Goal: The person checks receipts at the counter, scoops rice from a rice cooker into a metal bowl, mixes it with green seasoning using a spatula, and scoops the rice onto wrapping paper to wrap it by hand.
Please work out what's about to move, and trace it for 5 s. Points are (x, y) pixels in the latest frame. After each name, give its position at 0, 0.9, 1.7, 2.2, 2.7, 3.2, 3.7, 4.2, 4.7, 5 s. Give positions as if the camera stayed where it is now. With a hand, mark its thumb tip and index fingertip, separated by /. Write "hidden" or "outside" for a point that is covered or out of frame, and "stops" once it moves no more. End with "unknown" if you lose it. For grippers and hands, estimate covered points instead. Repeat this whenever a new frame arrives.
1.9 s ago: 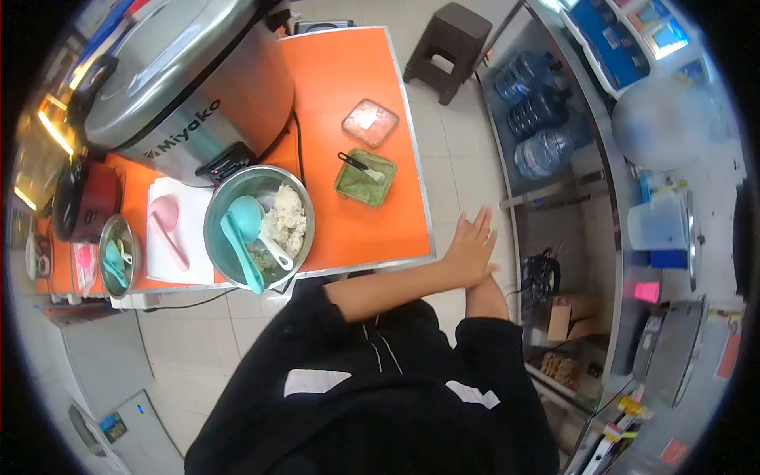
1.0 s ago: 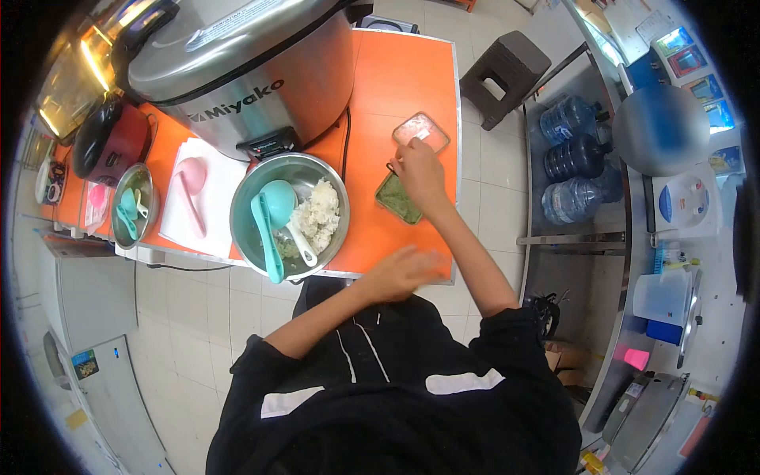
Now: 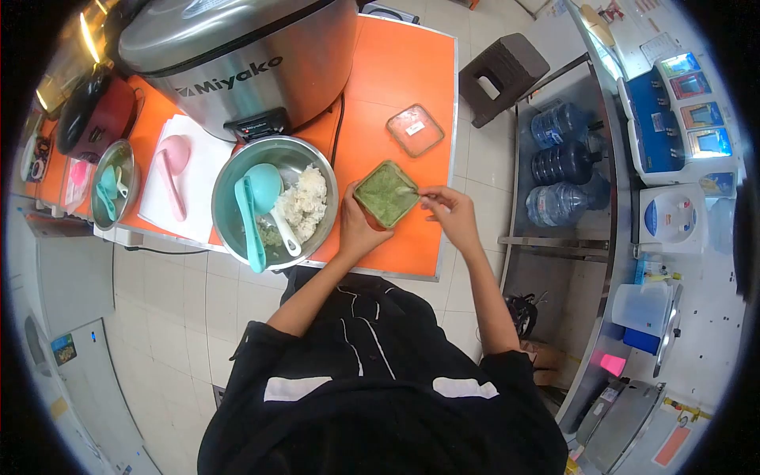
small black-handled spoon: (412, 191) (387, 227) (368, 203) (313, 201) (332, 208) (327, 200) (327, 207) (391, 213) (403, 214) (403, 214)
left hand: (389, 225)/(356, 181) (381, 239)/(358, 189) (331, 291)/(330, 261) (265, 270)/(260, 256) (238, 261)/(237, 256) (234, 265)/(233, 255) (231, 255)/(225, 239) (227, 257)/(207, 237) (224, 249)/(208, 233) (220, 259)/(188, 242)
right hand: (423, 199)/(420, 196) (398, 232)/(398, 232) (384, 213)/(382, 213) (322, 205)/(323, 204) (334, 217)/(337, 214) (325, 217)/(324, 209) (340, 219)/(335, 215) (378, 217)/(386, 213) (228, 245)/(237, 234) (307, 279)/(314, 266)

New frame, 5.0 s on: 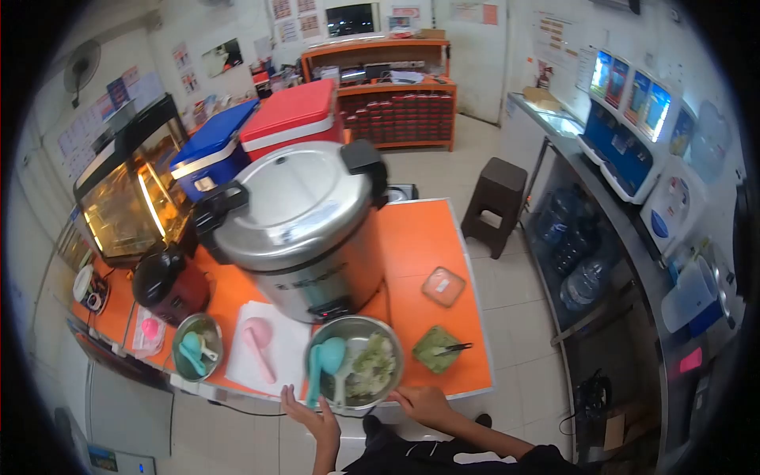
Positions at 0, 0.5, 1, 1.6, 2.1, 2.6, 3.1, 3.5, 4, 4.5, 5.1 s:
left hand: (325, 397)/(298, 387) (594, 327)/(596, 309) (529, 237)/(525, 227) (452, 172)/(446, 170) (418, 193)/(424, 201) (351, 119)/(348, 121) (311, 148)/(313, 154) (272, 145)/(273, 151) (218, 135)/(217, 136) (208, 119)/(208, 120) (205, 123)/(204, 123)
right hand: (394, 400)/(396, 392) (599, 330)/(600, 329) (544, 255)/(543, 251) (514, 207)/(513, 218) (443, 109)/(441, 114) (406, 132)/(406, 135) (315, 122)/(316, 123) (258, 114)/(255, 114) (243, 107)/(243, 107) (238, 109)/(238, 109) (223, 95)/(225, 93)

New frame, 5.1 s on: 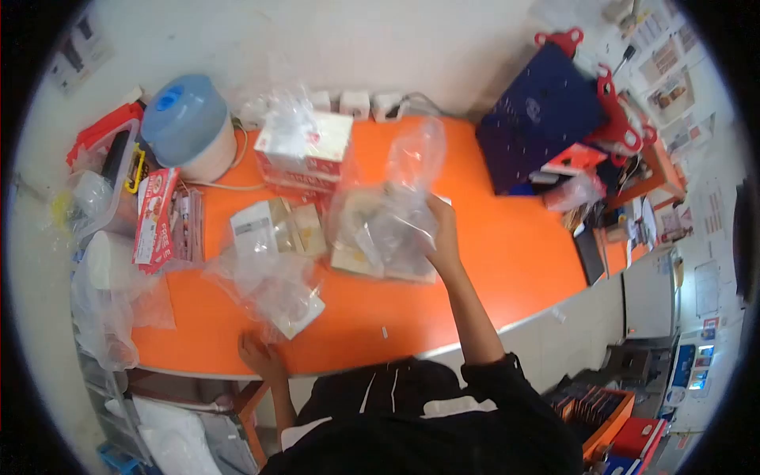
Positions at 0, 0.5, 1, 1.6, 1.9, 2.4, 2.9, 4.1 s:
plastic bag with green food box: (386, 226) (487, 16) outside outside hidden hidden hidden hidden
plastic bag with flat food packs and receipt: (273, 264) (273, 264) (273, 264) (273, 264) (273, 264) (279, 251) (391, 319) hidden
left hand: (266, 341)/(246, 332) (262, 340)/(247, 334) (246, 281)/(228, 264) (253, 315)/(232, 299) (273, 350)/(248, 330) (307, 312)/(283, 283) (488, 364)/(494, 350) (623, 313)/(625, 318)

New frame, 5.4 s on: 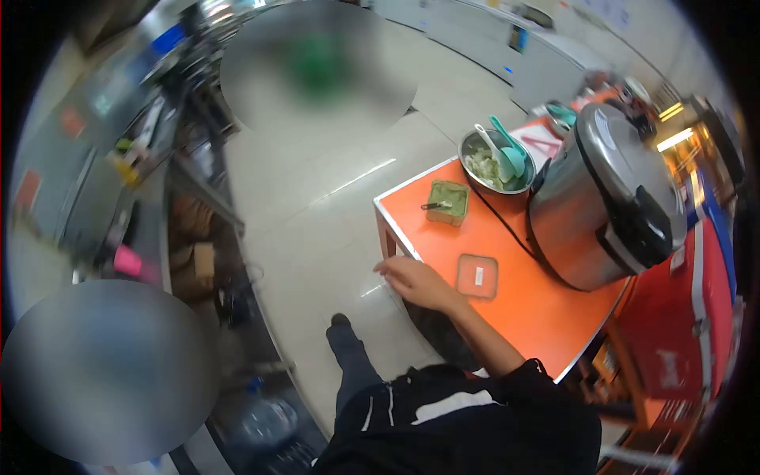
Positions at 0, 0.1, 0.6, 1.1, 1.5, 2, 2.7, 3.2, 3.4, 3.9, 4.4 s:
white rice spatula: (493, 148) (493, 148) (484, 133) (500, 157) (496, 148) (503, 154) (490, 158) (501, 168) (489, 161) (486, 156) (493, 148)
large teal rice mold scoop: (508, 147) (508, 147) (508, 147) (508, 147) (514, 157) (525, 132) (529, 161) stops
left hand: (341, 423)/(338, 423) (308, 383)/(305, 381) (273, 125)/(274, 120) (432, 120)/(442, 119) (495, 135)/(510, 136) (503, 111)/(511, 113) (514, 133)/(524, 140) stops
right hand: (393, 277)/(385, 270) (388, 224)/(383, 218) (480, 130)/(486, 136) (490, 150)/(502, 157) (484, 142)/(483, 151) (483, 148)/(486, 153) (478, 152)/(472, 156) (488, 160)/(483, 167) (480, 156)/(474, 164) (479, 154)/(482, 161) (481, 148)/(484, 150)

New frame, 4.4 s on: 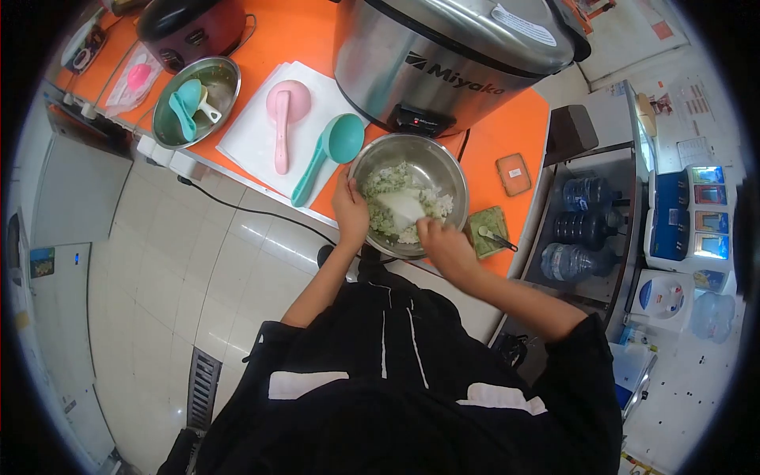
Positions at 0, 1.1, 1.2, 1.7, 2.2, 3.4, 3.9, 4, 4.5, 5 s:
white rice spatula: (407, 210) (412, 218) (409, 200) (419, 205) (411, 192) (392, 205) (397, 192) (415, 184) (395, 215) (428, 224)
right hand: (437, 227)/(440, 221) (418, 231)/(437, 235) (415, 217)/(435, 220) (424, 214)/(443, 213) (412, 210)/(429, 221) (397, 221)/(408, 220) (411, 202)/(427, 198) (420, 197)/(433, 194) (410, 227)/(418, 224) (439, 235)/(452, 223)

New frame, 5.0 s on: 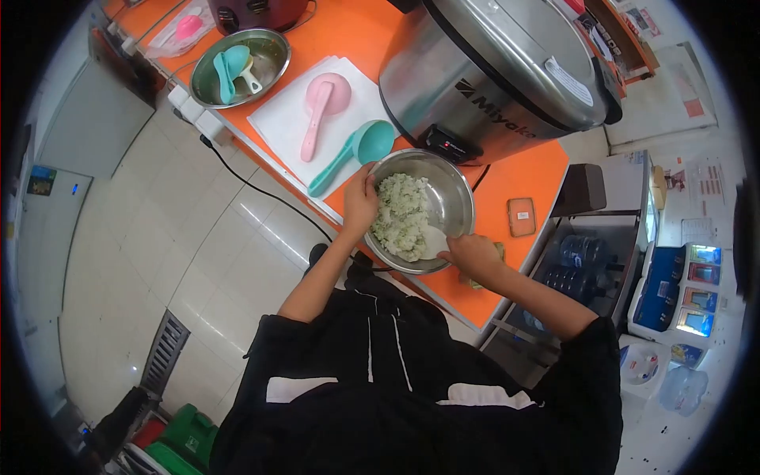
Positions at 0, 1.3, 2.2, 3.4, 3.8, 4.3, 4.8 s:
white rice spatula: (435, 243) (408, 181) (438, 244) (414, 233) (407, 196) (453, 252) (409, 215)
left hand: (371, 176)/(374, 163) (371, 173)/(376, 164) (376, 171)/(378, 161) (374, 176)/(378, 166) (374, 176)/(376, 165) (374, 180)/(377, 168) (370, 191)/(376, 182)
right hand: (443, 257)/(457, 248) (416, 208)/(422, 205) (449, 254)/(465, 247) (422, 233)/(436, 234) (405, 217)/(414, 224) (453, 255)/(471, 254) (407, 247)/(417, 233)

